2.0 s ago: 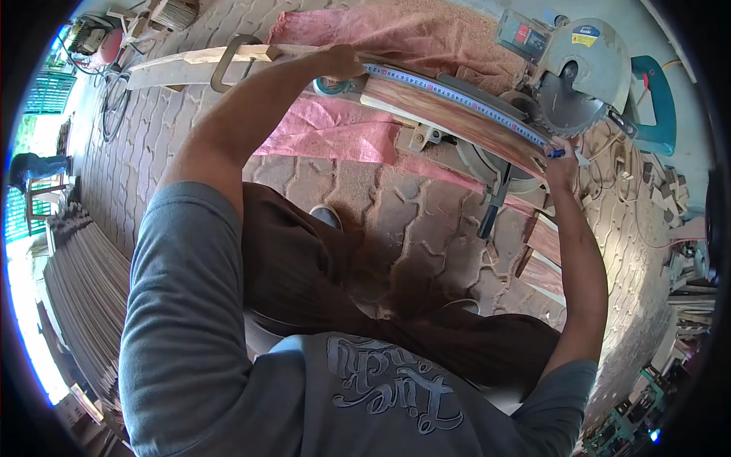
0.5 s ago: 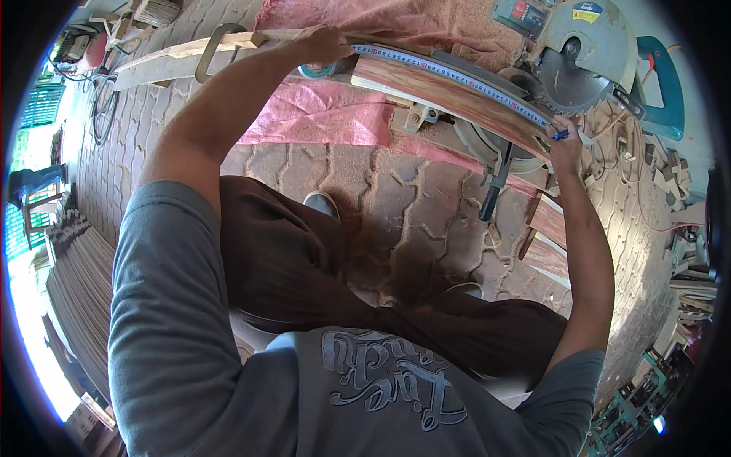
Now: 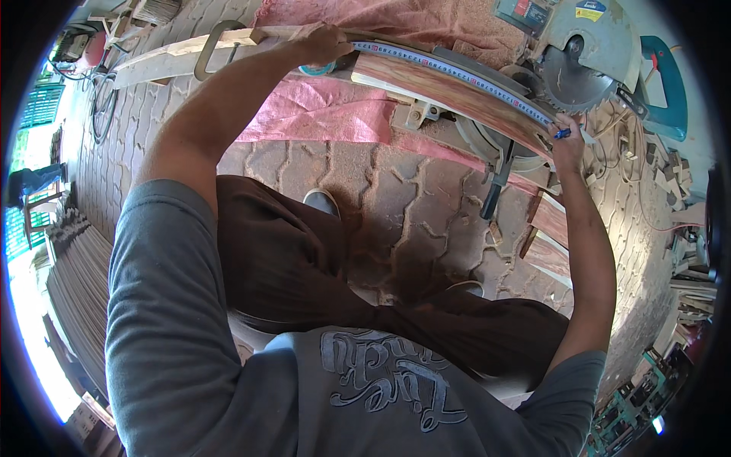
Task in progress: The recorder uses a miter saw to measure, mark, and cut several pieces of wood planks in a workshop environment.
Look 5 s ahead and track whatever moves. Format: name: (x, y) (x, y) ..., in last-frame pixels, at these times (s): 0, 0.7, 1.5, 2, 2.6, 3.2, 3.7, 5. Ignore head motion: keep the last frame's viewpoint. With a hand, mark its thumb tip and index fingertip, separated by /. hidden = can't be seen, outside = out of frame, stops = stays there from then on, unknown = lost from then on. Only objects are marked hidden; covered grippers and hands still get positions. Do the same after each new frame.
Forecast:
blue pen: (562, 134) (562, 134) (561, 133) (559, 133) (565, 133) (586, 145) (565, 135) (566, 127)
right hand: (549, 124)/(556, 114) (550, 125)/(556, 115) (550, 124)/(556, 114) (548, 125)/(555, 116) (554, 120)/(557, 115) (570, 135)/(566, 133) (551, 128)/(551, 126) (552, 122)/(551, 122)

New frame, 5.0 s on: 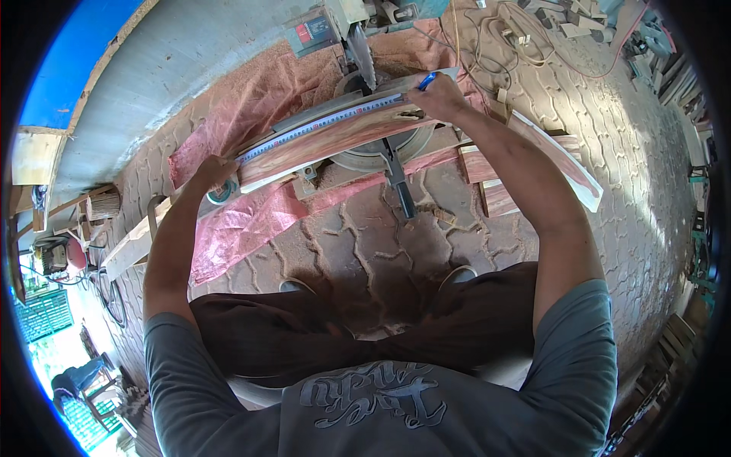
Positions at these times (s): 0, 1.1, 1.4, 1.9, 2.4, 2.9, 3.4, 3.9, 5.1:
teal tape measure: (220, 192) hidden hidden (266, 275) stops
blue pen: (426, 81) (402, 122) (404, 121) (413, 131) (435, 180) outside (514, 84) (516, 78) (516, 90)
long reddish wood plank: (329, 137) (307, 140) stops
miter saw with teal handle: (354, 29) (354, 29) (354, 29) (354, 29) (354, 29) (356, 17) (387, 66) stops
left hand: (238, 163)/(231, 174) (286, 278)/(284, 276) (283, 274)/(280, 271) (273, 194)/(264, 165) (321, 163)/(310, 135) (327, 164)/(315, 144) (326, 163)/(319, 143) (330, 161)/(317, 144) (335, 162)/(320, 142)
right hand: (410, 89)/(413, 90) (395, 135)/(397, 126) (398, 133)/(399, 125) (403, 132)/(407, 122) (421, 174)/(423, 172) outside (474, 59)/(460, 73) (471, 58)/(462, 65) (479, 64)/(465, 69)

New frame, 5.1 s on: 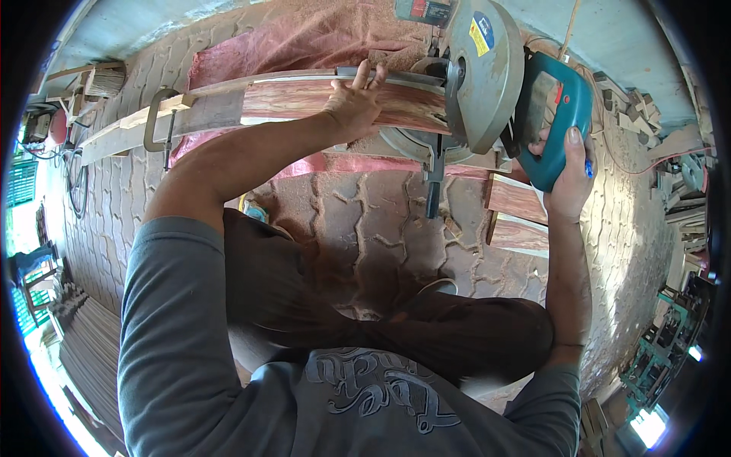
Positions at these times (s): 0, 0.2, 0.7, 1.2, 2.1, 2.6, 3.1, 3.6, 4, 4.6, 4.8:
blue pen: (588, 168) (590, 167) (621, 96) (633, 40) (645, 55) (646, 52) stops
long reddish wood plank: (356, 101) (361, 100) (371, 97) stops
miter saw with teal handle: (485, 74) (486, 71) (487, 14) stops
metal C-clamp: (159, 121) (159, 121) (159, 121) (165, 125) (160, 127) (161, 127) (160, 128) (162, 126) (157, 113) (184, 192) (184, 192)
left hand: (379, 131)/(371, 105) (383, 129)/(396, 96) (343, 133)/(339, 107) (175, 168)/(186, 172) (193, 172)/(179, 170) (180, 162)/(182, 166) (184, 162)/(178, 160) (164, 144)/(158, 157) (159, 119)/(156, 120) (181, 162)/(175, 152) (174, 111)/(174, 96)
right hand: (574, 130)/(556, 124) (574, 127)/(559, 122) (597, 14)/(577, 19) (609, 17)/(609, 19) (628, 42)/(620, 29) (623, 35)/(609, 35) (618, 26)/(614, 23) (615, 22)/(612, 22) (624, 32)/(619, 29) (618, 26)/(613, 26) (617, 24)/(613, 24)

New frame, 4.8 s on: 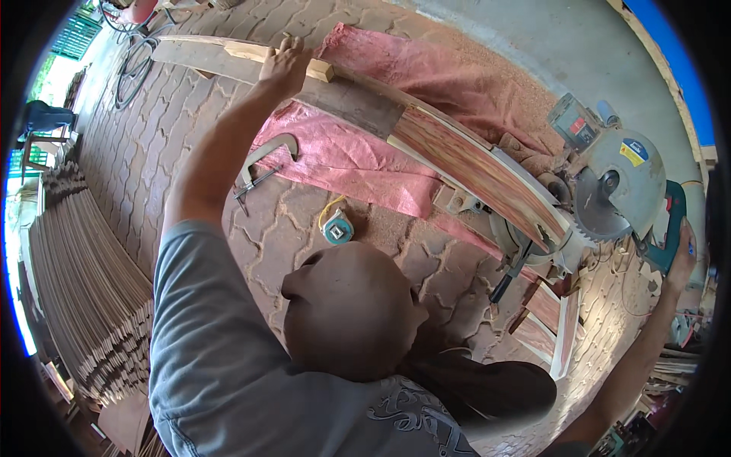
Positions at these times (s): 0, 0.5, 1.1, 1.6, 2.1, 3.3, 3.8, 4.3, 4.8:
blue pen: (692, 247) (689, 241) (686, 236) (540, 189) (543, 181) (419, 252) (429, 243) (442, 233) (435, 245)
metal C-clamp: (263, 161) (263, 161) (263, 161) (263, 161) (263, 161) (263, 156) (253, 174) (314, 134) (361, 102)
pale wooden stop block: (280, 59) (300, 70) (333, 76) (331, 79) (342, 79) stops
left hand: (297, 69)/(305, 54) (330, 80)/(342, 77) (356, 83)/(359, 81) (349, 88)/(348, 89) (362, 91)/(363, 90) (259, 154)/(264, 138) (268, 168)/(267, 166) (305, 123)/(312, 124) (359, 84)/(364, 86)
right hand: (685, 224)/(682, 218) (685, 219)/(681, 214) (678, 216)/(687, 206) (512, 221)/(541, 174) (513, 218)/(539, 173) (417, 261)/(417, 251) (429, 253)/(428, 237) (404, 249)/(411, 227) (351, 191)/(369, 177)

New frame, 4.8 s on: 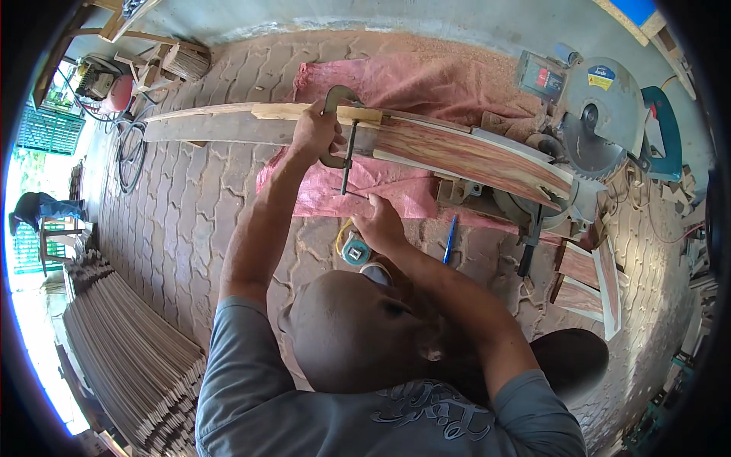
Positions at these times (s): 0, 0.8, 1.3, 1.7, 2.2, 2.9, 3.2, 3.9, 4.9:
left hand: (333, 114)/(338, 114) (331, 112)/(337, 112) (331, 113)/(338, 112) (331, 112)/(338, 112) (332, 112)/(337, 113) (328, 112)/(333, 113) (329, 111)/(333, 112) (327, 110)/(329, 114) (382, 118)/(375, 103)
right hand: (357, 212)/(370, 195) (343, 183)/(334, 186) (347, 180)/(337, 188) (331, 178)/(330, 181) (348, 182)/(336, 188) (325, 179)/(335, 188) (327, 185)/(336, 192) (342, 177)/(330, 182) (536, 289)/(543, 289)

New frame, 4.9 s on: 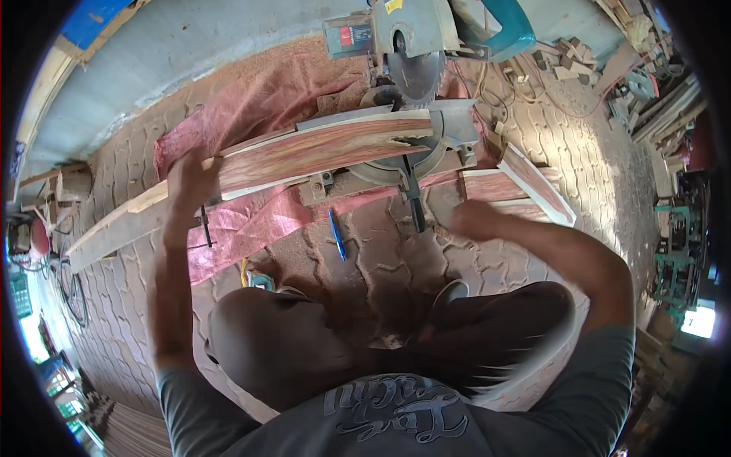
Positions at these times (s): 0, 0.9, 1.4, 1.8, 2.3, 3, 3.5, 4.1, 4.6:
long reddish wood plank: (323, 150) (324, 148) (321, 150) (320, 149) (320, 151) (312, 151) (308, 149) stops
miter saw with teal handle: (415, 40) (415, 38) (427, 81) (427, 89) (428, 102) (430, 78) (433, 60) stops
left hand: (219, 162)/(211, 151) (352, 167)/(348, 139) (350, 165)/(341, 139) (353, 165)/(347, 133) (352, 168)/(349, 137) (351, 165)/(345, 132) (320, 172)/(316, 143) stops
right hand: (452, 233)/(460, 229) outside (517, 40)/(492, 42) (518, 62)/(496, 52) (514, 94)/(498, 77) (503, 30)/(489, 38) (474, 77)/(471, 81) (418, 151)/(426, 126) (413, 166)/(422, 131)

